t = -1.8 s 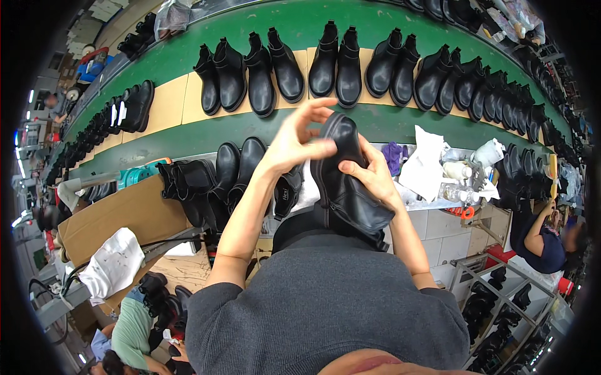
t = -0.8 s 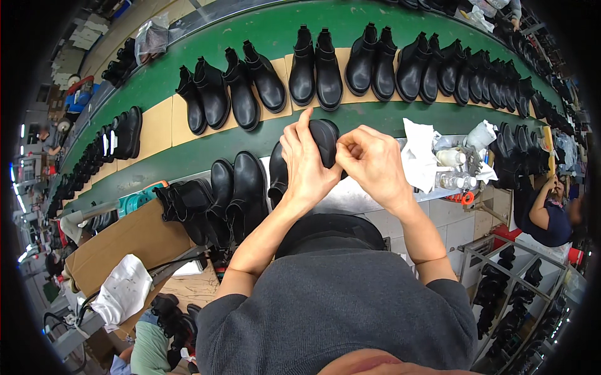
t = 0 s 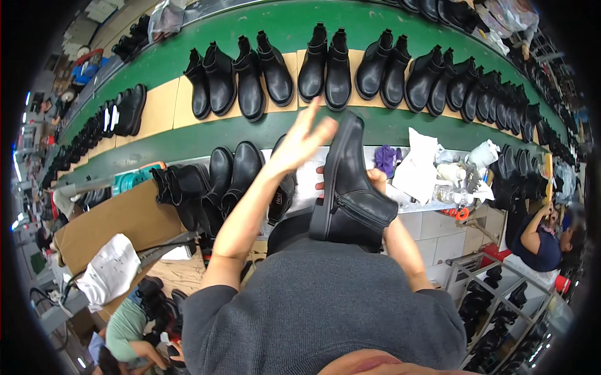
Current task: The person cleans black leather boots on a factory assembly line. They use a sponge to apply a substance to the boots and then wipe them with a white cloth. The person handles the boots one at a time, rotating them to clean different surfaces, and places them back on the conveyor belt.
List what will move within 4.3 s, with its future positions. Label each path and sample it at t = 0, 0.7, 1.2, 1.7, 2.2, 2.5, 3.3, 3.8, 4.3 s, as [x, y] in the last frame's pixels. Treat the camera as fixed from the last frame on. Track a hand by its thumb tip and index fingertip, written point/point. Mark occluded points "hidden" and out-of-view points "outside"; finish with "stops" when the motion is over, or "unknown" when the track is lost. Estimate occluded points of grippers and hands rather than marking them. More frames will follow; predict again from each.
black leather ankle boot: [349, 187] [374, 171] [323, 164] [245, 114] [141, 107] [155, 97] stops
black leather ankle boot: [281, 190] [276, 161] [293, 154] [201, 105] [122, 108] [143, 100] stops
black leather Chelsea boot: [220, 80] [220, 80] [220, 80] [220, 80] [220, 80] [222, 81] [288, 169] [312, 172] [289, 156]
black leather Chelsea boot: [198, 85] [198, 85] [198, 85] [198, 85] [198, 85] [198, 86] [321, 165] [332, 155] [320, 160]
left hand: [330, 130]/[314, 100] [259, 180]/[265, 160] [311, 188]/[294, 177] [202, 155]/[203, 142] [130, 121]/[127, 118] [202, 55]/[194, 65] [306, 199]/[308, 196] [250, 158]/[285, 165] [274, 151]/[297, 154]
right hand: [371, 170]/[329, 162] [387, 144]/[353, 141] [333, 163]/[339, 161] [343, 160]/[343, 155] [340, 195]/[342, 165] [345, 205]/[352, 171] [336, 163]/[337, 164] [344, 158]/[332, 169] [358, 154]/[342, 153]

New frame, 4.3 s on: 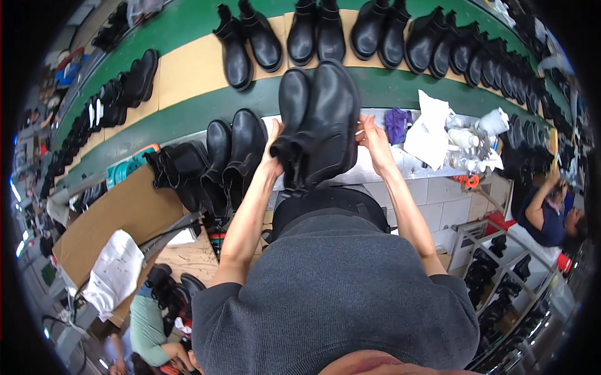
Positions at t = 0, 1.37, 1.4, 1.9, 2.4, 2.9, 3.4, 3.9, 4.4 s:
black leather Chelsea boot: [292, 122] [313, 122] [313, 120] [294, 118] [302, 144] [287, 175] [295, 212] stops
black leather Chelsea boot: [329, 124] [363, 117] [364, 117] [351, 129] [346, 131] stops
brown sponge block: hidden hidden hidden hidden [394, 133] [404, 128] [348, 177] [317, 167] [346, 171]
purple rag: [397, 125] [397, 125] [397, 125] [397, 125] [370, 138] [374, 134] stops
left hand: [276, 117]/[301, 119] [290, 143]/[280, 98] [290, 144]/[281, 97] [276, 138]/[292, 116] [292, 135]/[288, 127] [298, 163]/[285, 134] [314, 206]/[306, 180] [315, 211]/[307, 180] [316, 212]/[314, 177]
right hand: [370, 116]/[351, 116] [377, 101]/[373, 99] [378, 101]/[369, 102] [362, 127]/[353, 129] [370, 141]/[371, 128] [402, 136]/[406, 122] [337, 185]/[335, 166] [311, 178]/[306, 160] [333, 178]/[330, 161]

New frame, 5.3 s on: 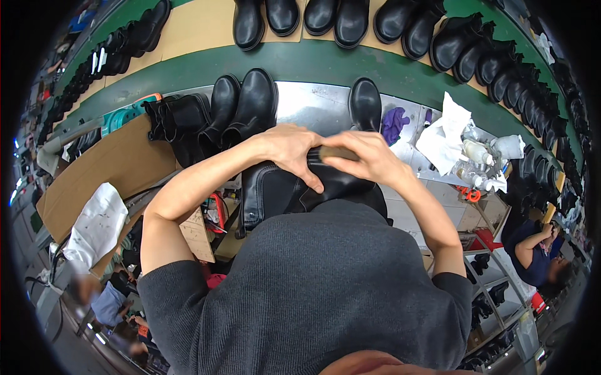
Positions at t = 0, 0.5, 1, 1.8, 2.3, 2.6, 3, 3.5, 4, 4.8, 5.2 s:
black leather Chelsea boot: [293, 183] [293, 182] [293, 184] [291, 182] [289, 184] [290, 184] [296, 182] [304, 169] [302, 162] [354, 120] [366, 133]
brown sponge block: [338, 153] [342, 154] [352, 164] [337, 153] [352, 164] [344, 155] [383, 156] [411, 133] stops
white cloth: [443, 139] [443, 139] [443, 139] [443, 139] [443, 139] [443, 139] [443, 139] [443, 131] [440, 132] [439, 186] [456, 190]
left hand: [314, 193]/[318, 154] [318, 191]/[318, 154] [317, 191]/[325, 154] [318, 193]/[325, 151] [315, 193]/[320, 157] [315, 196]/[315, 155] [314, 192]/[318, 149] [310, 148]/[308, 149] [305, 131]/[298, 146] [338, 86]/[353, 97] [364, 106]/[360, 99]
right hand: [330, 162]/[327, 144] [334, 162]/[334, 144] [343, 168]/[346, 152] [331, 158]/[332, 144] [343, 169]/[344, 153] [337, 163]/[337, 143] [372, 160]/[374, 142] [434, 144]/[446, 133] [433, 151]/[435, 144] [443, 198]/[442, 192] [473, 186]/[475, 178]

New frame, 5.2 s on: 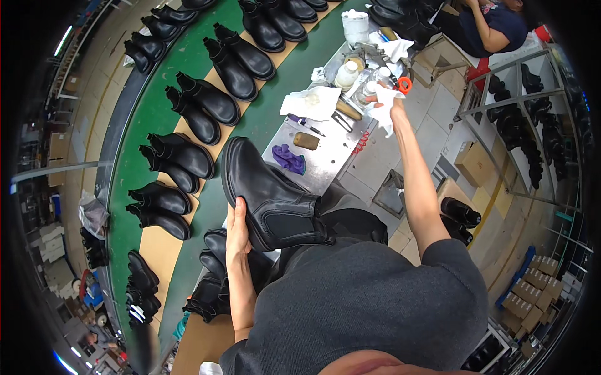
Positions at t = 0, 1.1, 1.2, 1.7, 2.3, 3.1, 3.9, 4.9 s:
black leather Chelsea boot: [268, 199] [277, 213] [279, 212] [274, 212] [273, 214] [268, 208] [260, 209] [241, 222]
white cloth: [383, 108] [281, 204] [272, 204] [261, 189] [266, 203] [253, 182] [261, 210] [288, 133]
left hand: [238, 198]/[244, 188] [285, 224]/[242, 190] [288, 224]/[245, 189] [282, 225]/[239, 189] [280, 226]/[238, 192] [274, 226]/[245, 191] [275, 224]/[231, 195] [238, 234]/[218, 219]
right hand: [381, 88]/[377, 81] [283, 186]/[251, 140] [275, 183]/[245, 143] [256, 178]/[240, 149] [262, 195]/[242, 152] [252, 173]/[231, 153] [251, 200]/[235, 157] [318, 96]/[313, 77]

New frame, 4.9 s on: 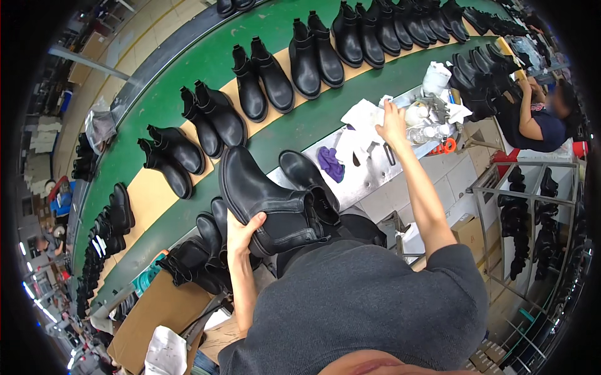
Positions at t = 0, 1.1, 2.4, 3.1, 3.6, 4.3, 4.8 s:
black leather Chelsea boot: [269, 204] [290, 201] [295, 196] [292, 195] [241, 208] [275, 207] [251, 202]
black leather Chelsea boot: [308, 181] [308, 181] [308, 181] [308, 181] [308, 181] [316, 182] [284, 188]
white cloth: [366, 116] [396, 130] [296, 152] [294, 145] [328, 137] [378, 129] [378, 129]
left hand: [264, 215]/[244, 191] [291, 213]/[270, 187] [300, 213]/[267, 170] [294, 212]/[274, 173] [250, 204]/[256, 182] [266, 209]/[246, 209] [246, 173]/[279, 160]
right hand: [379, 122]/[383, 103] [397, 124]/[397, 117] [291, 153]/[280, 122] [285, 140]/[280, 129] [322, 122]/[316, 110] [337, 179]/[321, 166] [318, 216]/[303, 188]

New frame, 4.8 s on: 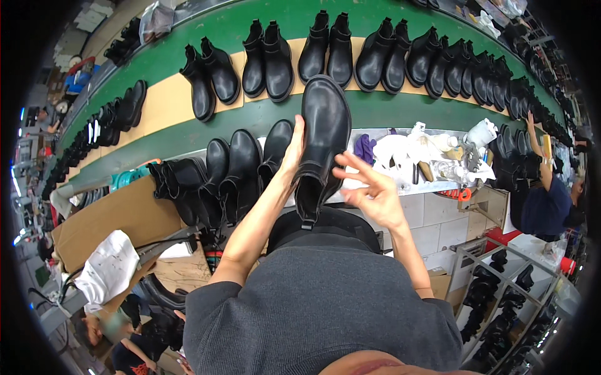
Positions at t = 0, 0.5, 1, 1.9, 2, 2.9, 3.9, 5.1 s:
black leather Chelsea boot: [321, 148] [307, 165] [317, 154] [342, 177] [343, 176] [340, 181] [332, 171] [339, 168]
white cloth: [393, 152] [389, 148] [387, 147] [403, 198] [407, 194] [359, 178] [380, 166] [380, 166]
white cloth: [423, 147] [423, 147] [423, 147] [423, 147] [423, 147] [423, 147] [408, 139] [358, 132]
left hand: [297, 115]/[328, 122] [279, 140]/[318, 142] [308, 147]/[310, 139] [354, 176]/[338, 148] [355, 177]/[339, 146] [351, 181]/[330, 142] [340, 171]/[325, 144] [344, 169]/[324, 137]
right hand: [350, 185]/[348, 153] [401, 148]/[399, 138] [401, 148]/[396, 134] [416, 191]/[423, 176] [413, 193]/[420, 177] [348, 159]/[359, 141] [420, 140]/[426, 133] [355, 133]/[356, 105]

